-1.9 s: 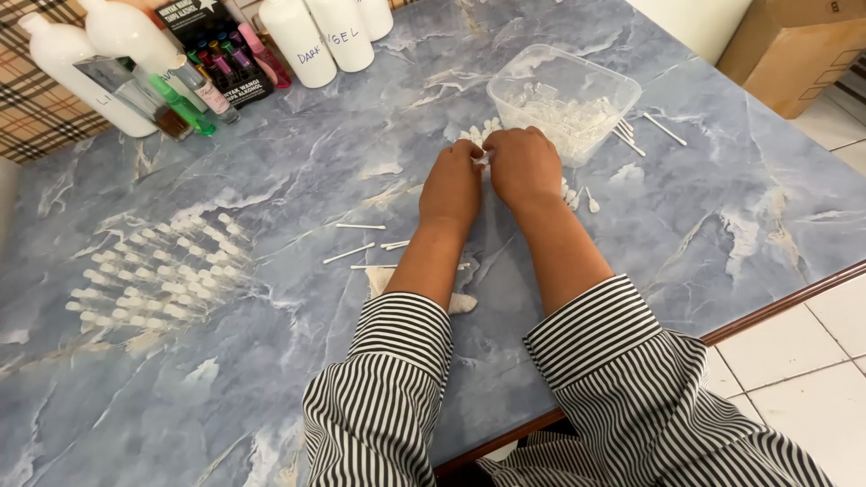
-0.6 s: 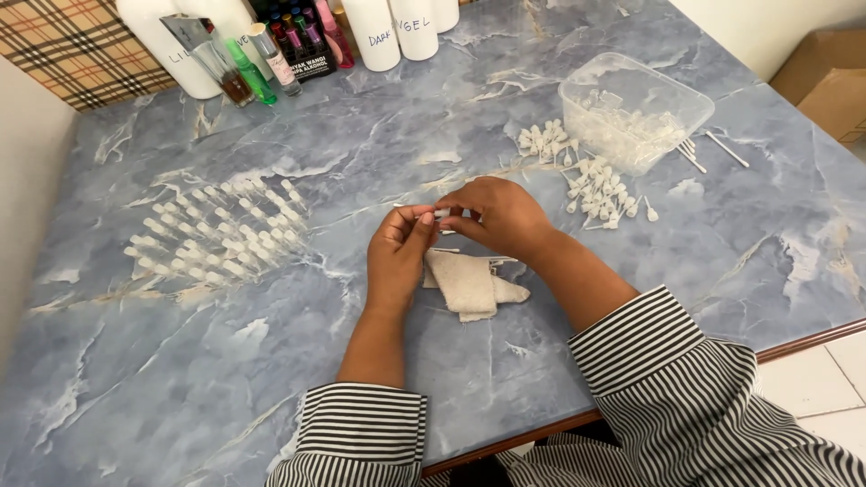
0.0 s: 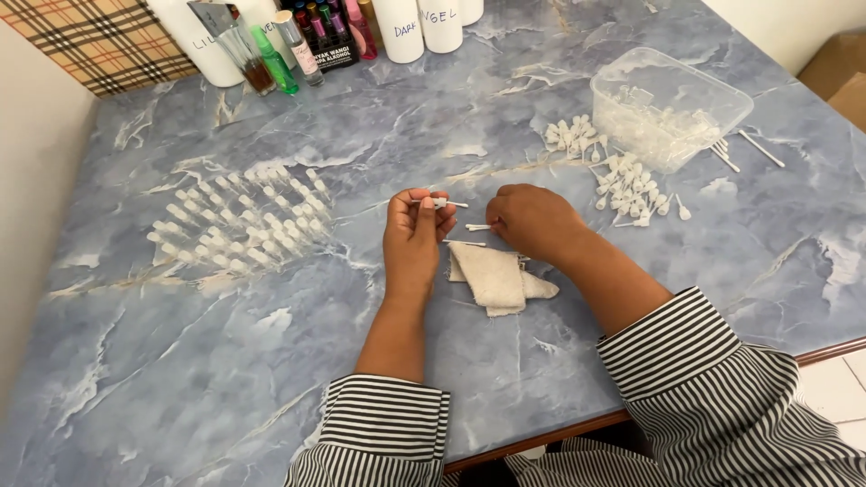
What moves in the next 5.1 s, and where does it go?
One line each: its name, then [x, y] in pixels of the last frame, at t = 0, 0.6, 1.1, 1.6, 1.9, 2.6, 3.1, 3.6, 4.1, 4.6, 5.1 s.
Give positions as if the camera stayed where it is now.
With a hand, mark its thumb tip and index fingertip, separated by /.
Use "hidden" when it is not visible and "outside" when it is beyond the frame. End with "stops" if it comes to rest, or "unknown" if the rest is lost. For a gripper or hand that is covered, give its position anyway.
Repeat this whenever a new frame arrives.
beige cloth: [495, 277] [495, 277] [495, 277] [495, 277] [495, 277] [498, 280] [482, 239] [489, 242] [491, 245] [490, 243] [483, 250]
white cotton swab: [486, 227] [469, 206] [470, 207] [471, 208] [480, 211] hidden hidden hidden hidden hidden hidden
left hand: [424, 200]/[426, 196] [440, 203]/[443, 195] [440, 201]/[443, 193] [443, 203]/[445, 195] [430, 199]/[431, 190] [444, 209]/[443, 185] [456, 216]/[448, 195] [470, 224]/[455, 195] [476, 231]/[459, 195] [474, 232]/[460, 196] [465, 220]/[463, 202]
right hand: [498, 230]/[496, 225] [480, 210]/[480, 210] [480, 209]/[479, 209] [481, 212]/[482, 212] [494, 212]/[499, 214] [476, 251]/[477, 250] [478, 205]/[476, 202] [478, 206]/[483, 177] [483, 216]/[480, 184] [479, 212]/[479, 183] [467, 221]/[466, 197]

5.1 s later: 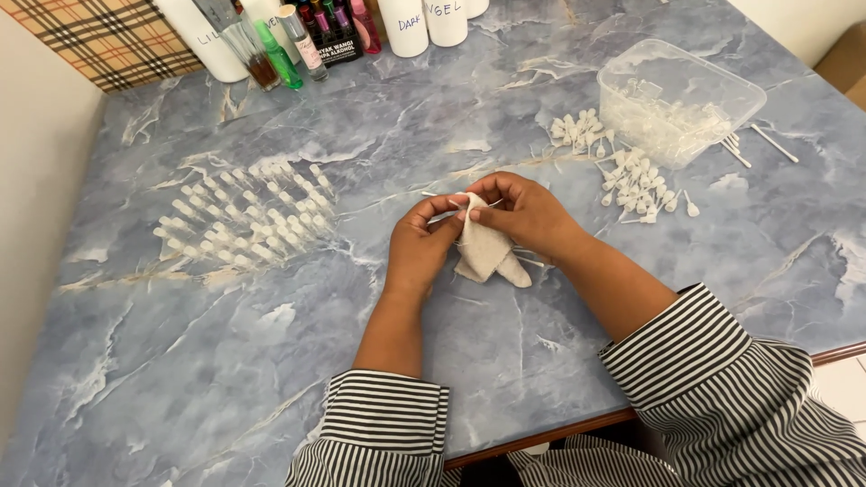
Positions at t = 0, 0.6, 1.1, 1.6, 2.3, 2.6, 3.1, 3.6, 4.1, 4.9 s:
small clear vial with white spray top: hidden [454, 205] [464, 203] [496, 161] [476, 183] [478, 181] [477, 185] [478, 162] [472, 155] [474, 155]
beige cloth: [484, 245] [486, 268] stops
left hand: [466, 215]/[464, 197] [450, 204]/[447, 196] [462, 208]/[463, 205] [476, 203]/[463, 168] [476, 196]/[471, 182] [475, 194]/[473, 182] [475, 194]/[474, 183] [474, 177]/[471, 158] [471, 171]/[457, 145] [474, 173]/[466, 150]
right hand: [469, 215]/[467, 192] [464, 246]/[468, 222] [471, 197]/[469, 187] [499, 163]/[501, 150] [485, 179]/[478, 178] [484, 178]/[479, 177] [487, 180]/[480, 181] [486, 195]/[485, 149] [490, 187]/[487, 146] [484, 188]/[480, 145]

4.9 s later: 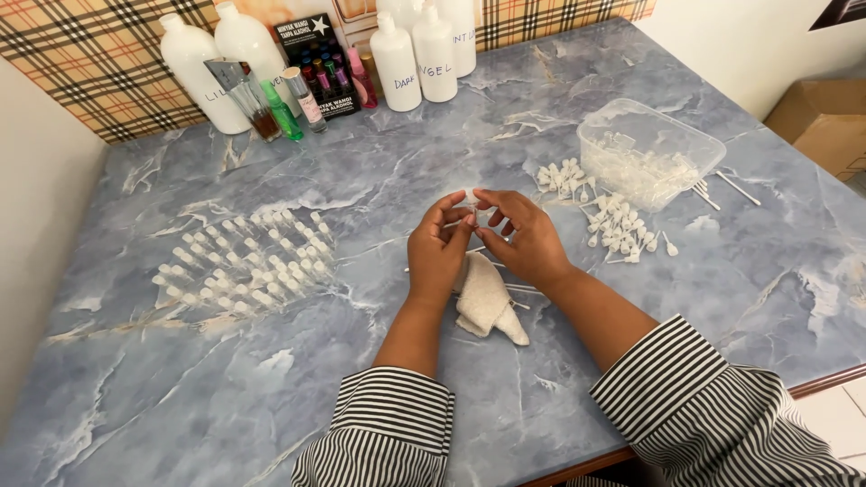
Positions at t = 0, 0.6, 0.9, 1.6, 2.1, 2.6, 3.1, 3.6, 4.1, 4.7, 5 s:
small clear vial with white spray top: [470, 200] [473, 212] [476, 202] [478, 211] [481, 207] [478, 209] [397, 266] [323, 286] [319, 287] [312, 283] [313, 282]
left hand: [470, 217]/[462, 195] [477, 223]/[463, 200] [475, 221]/[469, 197] [481, 224]/[471, 206] [480, 223]/[473, 203] [478, 225]/[470, 207] [395, 284]/[385, 267] [318, 310]/[309, 288] stops
right hand: [480, 231]/[475, 192] [480, 223]/[479, 202] [484, 223]/[481, 195] [484, 220]/[482, 199] [487, 219]/[482, 200] [483, 224]/[480, 206] [404, 277]/[400, 260] [332, 297]/[330, 285] [338, 297]/[328, 283] [338, 298]/[325, 280] [337, 296]/[322, 278]

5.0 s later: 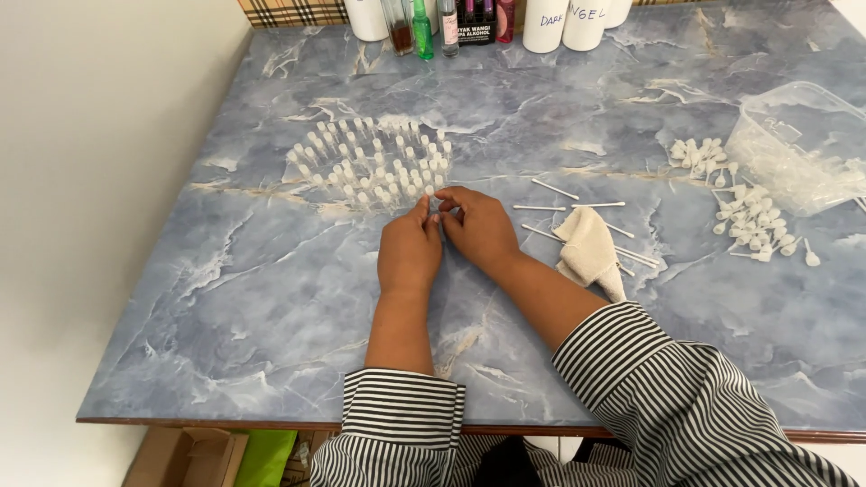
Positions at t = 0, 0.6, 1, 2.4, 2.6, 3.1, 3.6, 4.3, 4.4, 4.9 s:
left hand: [436, 222]/[427, 202] [438, 221]/[425, 199] [438, 219]/[430, 201] [596, 201]/[583, 179] [597, 202]/[586, 182] [595, 206]/[586, 190] [613, 200]/[603, 182] [794, 93]/[804, 101] [795, 101]/[804, 110] [810, 111]/[785, 123]
right hand: [447, 214]/[437, 195] [444, 217]/[435, 189] [445, 216]/[438, 193] [600, 193]/[601, 182] [599, 194]/[599, 182] [596, 197]/[595, 185] [627, 174]/[625, 159] [825, 101]/[811, 105] [817, 113]/[800, 111] [807, 138]/[791, 140]

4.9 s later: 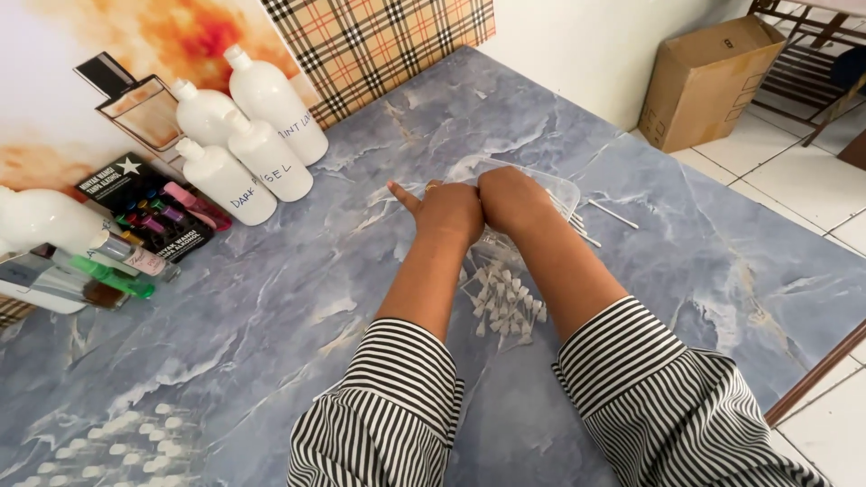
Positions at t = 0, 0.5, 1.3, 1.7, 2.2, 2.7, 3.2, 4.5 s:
small clear plastic tube: hidden hidden [331, 380] [322, 419] [328, 413] [328, 413] [319, 400] [319, 409]
left hand: [470, 206]/[469, 212] [465, 193]/[476, 185] [321, 393]/[319, 360] [310, 438]/[307, 403] [337, 433]/[316, 400] [333, 432]/[310, 397] [324, 429]/[302, 397] [318, 430]/[291, 400]
right hand: [498, 207]/[493, 208] [488, 192]/[479, 178] [341, 381]/[330, 341] [331, 429]/[316, 388] [342, 410]/[332, 388] [334, 411]/[322, 390] [346, 393]/[335, 380] [346, 407]/[333, 395]

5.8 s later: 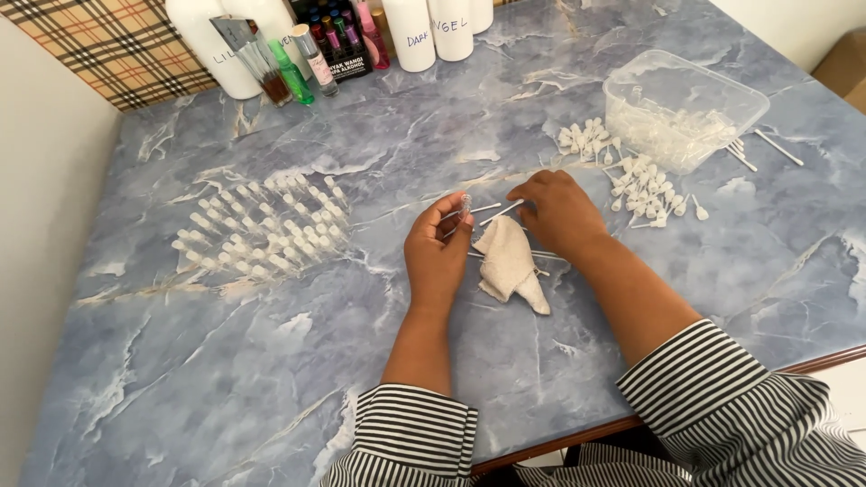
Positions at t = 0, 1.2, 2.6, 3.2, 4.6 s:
small clear plastic tube: [465, 204] [463, 200] [479, 205] [485, 201] [476, 201]
right hand: [523, 207]/[515, 196] [501, 211]/[501, 201] [492, 214]/[488, 198] [489, 206]/[490, 191] [487, 209]/[486, 196]

